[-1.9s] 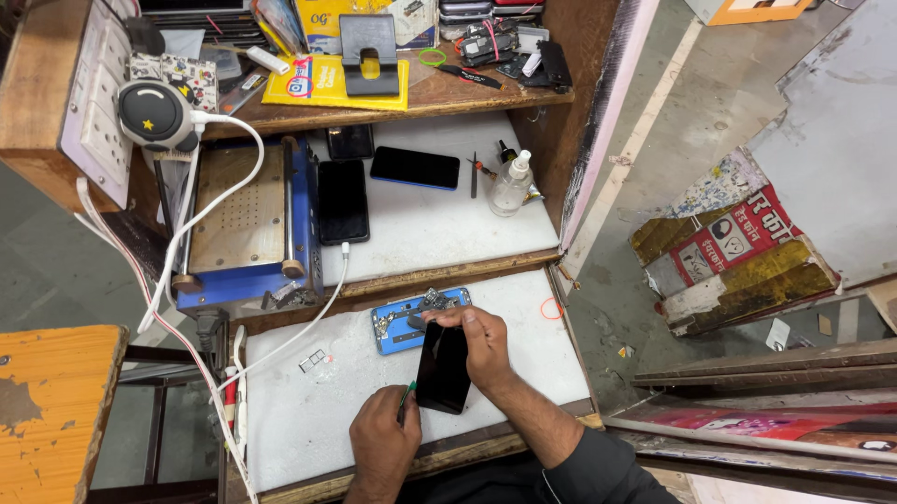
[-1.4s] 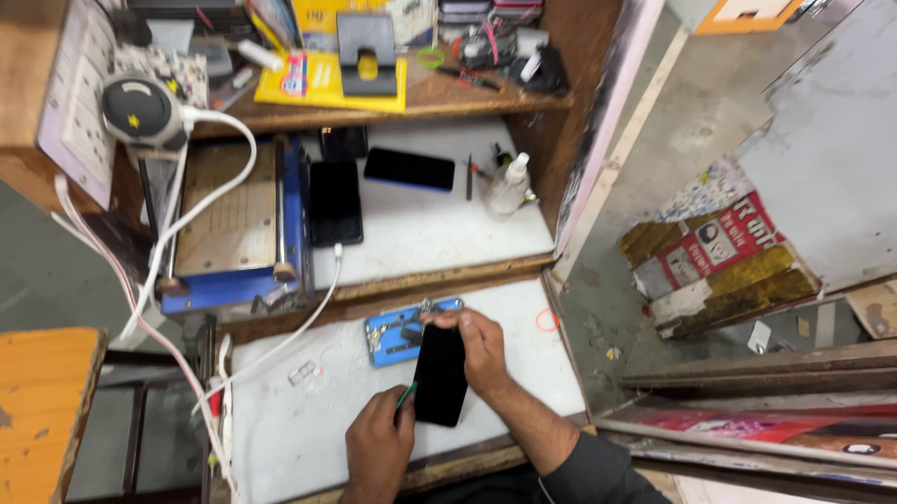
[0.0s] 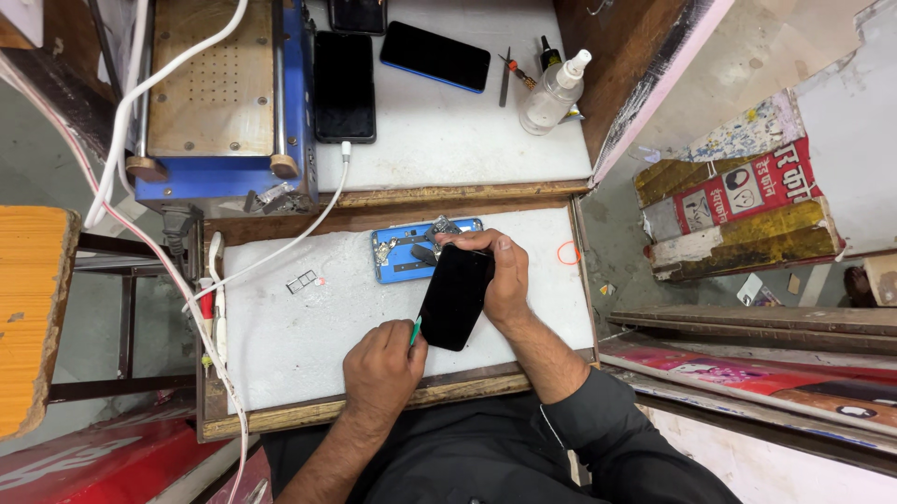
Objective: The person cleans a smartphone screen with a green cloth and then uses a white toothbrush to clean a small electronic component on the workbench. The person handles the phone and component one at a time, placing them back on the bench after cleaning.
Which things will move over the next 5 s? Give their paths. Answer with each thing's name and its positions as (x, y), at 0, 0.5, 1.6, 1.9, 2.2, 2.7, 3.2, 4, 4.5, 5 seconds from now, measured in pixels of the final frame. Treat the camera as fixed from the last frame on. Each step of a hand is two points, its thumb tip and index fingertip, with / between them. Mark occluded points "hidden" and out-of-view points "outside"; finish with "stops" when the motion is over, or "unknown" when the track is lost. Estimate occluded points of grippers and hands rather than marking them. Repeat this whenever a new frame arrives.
black smartphone screen assembly: (455, 297) (450, 300) (459, 307) (460, 310) (462, 311) (459, 308) (459, 309) stops
small green cloth: (415, 333) (409, 328) (416, 326) (414, 327) (418, 324) (423, 314) (418, 324) (433, 300) (413, 325) (415, 316)
left hand: (420, 334)/(409, 328) (415, 325)/(405, 330) (415, 327)/(407, 328) (415, 322)/(406, 325) (417, 323)/(410, 326) (425, 311)/(420, 302) (418, 321)/(412, 312) (436, 294)/(429, 286) (419, 323)/(413, 313) (415, 320)/(409, 312)
right hand: (502, 238)/(457, 247) (477, 245)/(447, 256) (491, 250)/(455, 260) (494, 256)/(459, 261) (495, 259)/(460, 264) (492, 259)/(462, 267) (492, 263)/(459, 269) stops

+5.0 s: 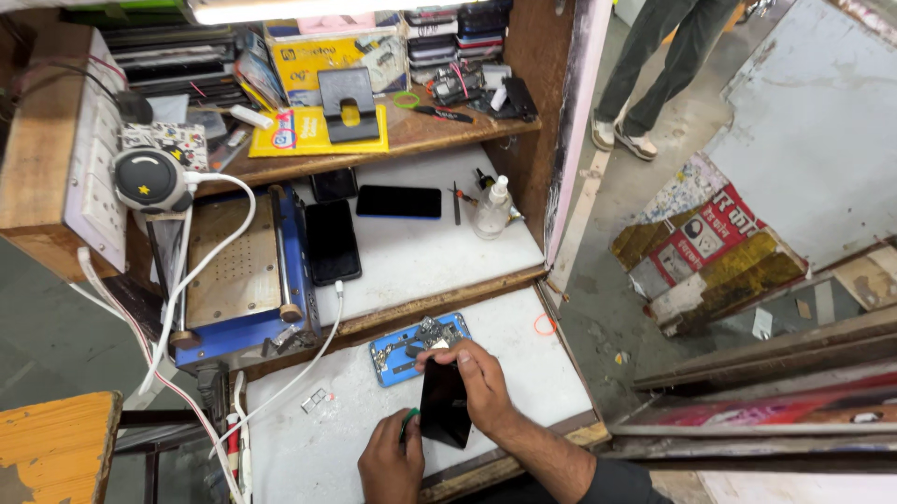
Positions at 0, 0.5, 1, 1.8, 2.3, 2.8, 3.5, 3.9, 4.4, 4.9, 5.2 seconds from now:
black smartphone screen assembly: (444, 402) (440, 399) (442, 398) (442, 398) (443, 402) (436, 402) (226, 268) (225, 261) (222, 254) (219, 262) (200, 265)
small green cloth: (411, 416) (410, 416) (408, 417) (406, 423) (394, 416) (384, 444) stops
left hand: (414, 421)/(408, 414) (415, 416)/(407, 410) (415, 416)/(407, 410) (415, 418)/(409, 416) (401, 413)/(396, 399) (395, 427)/(425, 408) (256, 294)/(227, 267) (258, 279)/(226, 260) (259, 270)/(245, 236) (251, 288)/(243, 258) (236, 292)/(224, 264)
right hand: (461, 353)/(438, 366) (458, 347)/(436, 359) (460, 346)/(437, 359) (460, 347)/(437, 359) (469, 332)/(448, 347) (464, 319)/(447, 331) (462, 374)/(453, 360) (463, 377)/(455, 374) (465, 378)/(457, 373) stops

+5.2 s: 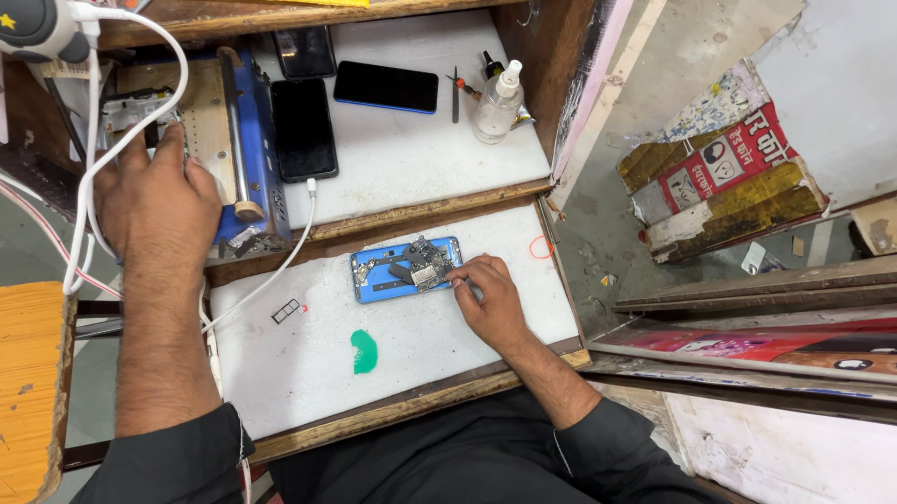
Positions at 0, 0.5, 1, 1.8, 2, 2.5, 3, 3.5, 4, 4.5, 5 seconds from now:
black smartphone screen assembly: (140, 129) (159, 142) (172, 179) stops
phone motherboard: (428, 272) (428, 272) (437, 271) (425, 285) (425, 290) (432, 294) (470, 249) stops
small circuit board: (362, 272) (362, 272) (362, 272) (362, 272) (362, 272) (362, 272) (362, 272) (362, 272) (363, 269) (411, 289) (426, 305)
left hand: (191, 169)/(174, 134) (202, 173)/(188, 133) (418, 295)/(418, 257) (404, 295)/(404, 280) (406, 304)/(408, 287) (411, 307)/(411, 289) (370, 342)/(357, 315) (376, 362)/(371, 332) (371, 346)/(364, 331) (366, 341)/(361, 330) (225, 255)/(211, 234)
right hand: (458, 282)/(451, 280) (458, 280)/(449, 276) (463, 278)/(454, 258) (450, 287)/(451, 261) (449, 298)/(447, 269) (447, 303)/(446, 266) (487, 258)/(490, 230) (453, 266)/(452, 243) (375, 268)/(369, 261) (412, 279)/(405, 270) (413, 315)/(413, 308)

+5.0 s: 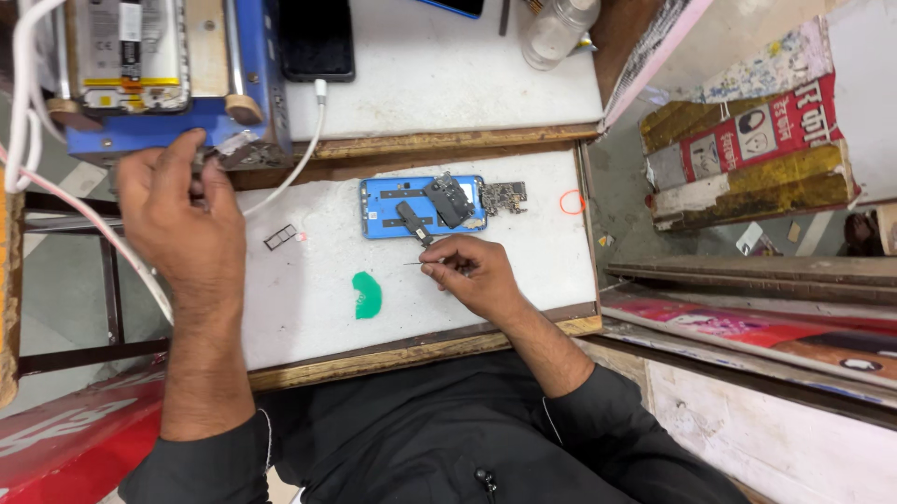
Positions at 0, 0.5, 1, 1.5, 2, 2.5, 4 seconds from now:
small circuit board: (446, 262) (438, 265) (429, 273) (431, 275) (426, 271) (425, 267) (436, 258)
left hand: (213, 170)/(196, 141) (209, 170)/(207, 149) (396, 297)/(405, 279) (410, 289)/(417, 271) (409, 283)/(411, 266) (408, 276)/(411, 261) (211, 292)/(192, 287)
right hand: (426, 269)/(426, 261) (434, 272)/(437, 253) (435, 279)/(441, 266) (434, 280)/(440, 257) (432, 278)/(436, 251) (430, 277)/(443, 237) (447, 257)/(437, 233)

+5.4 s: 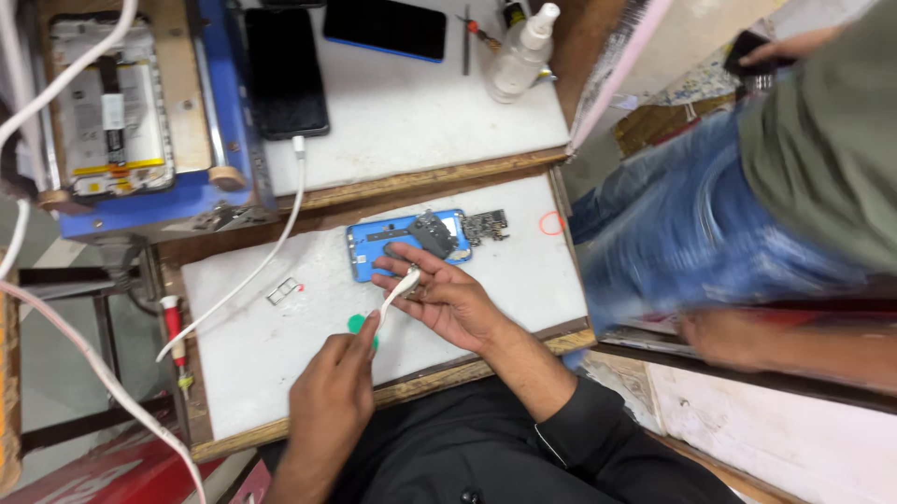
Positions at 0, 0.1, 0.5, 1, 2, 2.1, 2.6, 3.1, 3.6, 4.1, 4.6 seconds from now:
white toothbrush: (390, 301) (397, 297) (398, 308) (386, 317) (353, 284) (354, 286) (353, 297) (354, 298) (365, 304) (363, 301) (361, 296)
small circuit board: (416, 290) (418, 280) (418, 273) (423, 277) (404, 295) (404, 296) (401, 304) stops
left hand: (369, 357)/(375, 317) (375, 353)/(385, 306) (383, 367)/(388, 318) (378, 359)/(373, 323) (388, 299)/(388, 299) stops
right hand: (419, 287)/(391, 247) (427, 268)/(392, 246) (429, 270)/(396, 245) (433, 268)/(410, 242) (421, 288)/(405, 282) (421, 287)/(407, 284) (413, 295)/(403, 293) (416, 299)/(404, 294) (413, 305)/(405, 297) stops

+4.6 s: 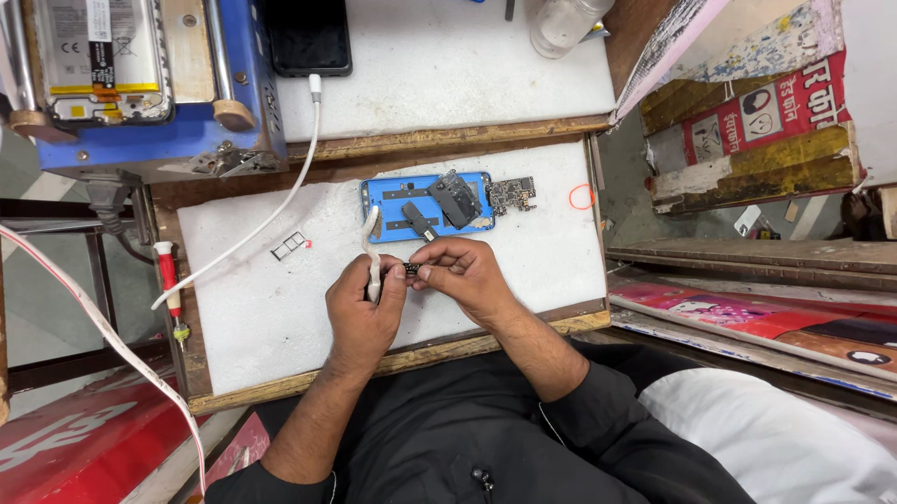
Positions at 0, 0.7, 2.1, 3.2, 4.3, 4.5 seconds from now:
white toothbrush: (373, 259) (377, 261) (373, 248) (374, 246) (397, 257) (376, 254)
right hand: (424, 272)/(415, 261) (423, 271)/(417, 262) (416, 266)/(410, 260) (419, 275)/(412, 264) (431, 278)/(425, 283) (439, 273)/(427, 260)

